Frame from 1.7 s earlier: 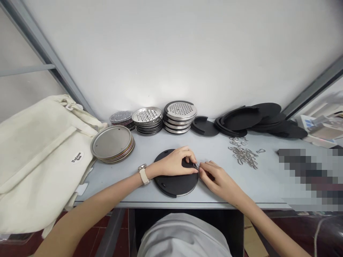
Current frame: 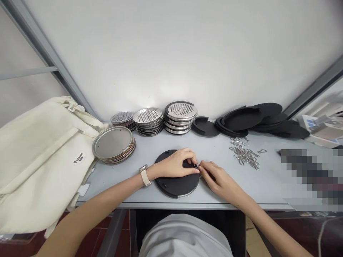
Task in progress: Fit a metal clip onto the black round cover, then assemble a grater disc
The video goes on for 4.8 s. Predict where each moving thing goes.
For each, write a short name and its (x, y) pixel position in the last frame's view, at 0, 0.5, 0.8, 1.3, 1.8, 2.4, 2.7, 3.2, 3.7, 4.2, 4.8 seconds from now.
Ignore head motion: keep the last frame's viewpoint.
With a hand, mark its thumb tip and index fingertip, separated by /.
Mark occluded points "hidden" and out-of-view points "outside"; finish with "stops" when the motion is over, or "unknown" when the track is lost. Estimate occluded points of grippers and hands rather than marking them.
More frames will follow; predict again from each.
left hand: (200, 172)/(195, 167) (200, 172)/(195, 167) (200, 172)/(196, 167) (200, 172)/(197, 166) (198, 171)/(196, 166) (199, 173)/(197, 166) (199, 172)/(196, 166) (199, 172)/(197, 166) (200, 172)/(197, 166) (198, 172)/(197, 167) (197, 164)/(196, 165)

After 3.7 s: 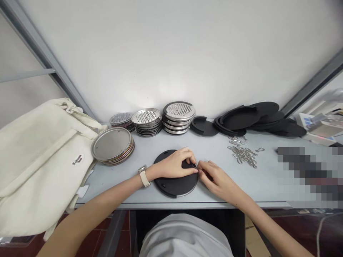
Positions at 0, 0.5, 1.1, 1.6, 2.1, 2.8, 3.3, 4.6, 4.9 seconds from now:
left hand: (198, 172)/(195, 166) (197, 172)/(195, 166) (195, 163)/(194, 164) (194, 162)/(192, 164) (196, 167)/(204, 159) (195, 171)/(199, 166) stops
right hand: (200, 171)/(204, 179) (201, 170)/(202, 178) (199, 170)/(203, 177) (201, 168)/(201, 175) (200, 168)/(200, 175) (200, 169)/(200, 176) (201, 165)/(199, 170) stops

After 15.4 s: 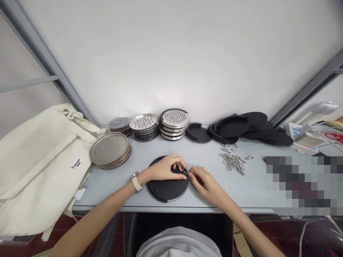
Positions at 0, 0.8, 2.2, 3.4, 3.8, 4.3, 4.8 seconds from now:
right hand: (190, 174)/(193, 182) (190, 176)/(194, 185) (190, 175)/(192, 181) (192, 172)/(199, 182) (193, 173)/(199, 184) (193, 175)/(200, 184) (193, 174)/(196, 184)

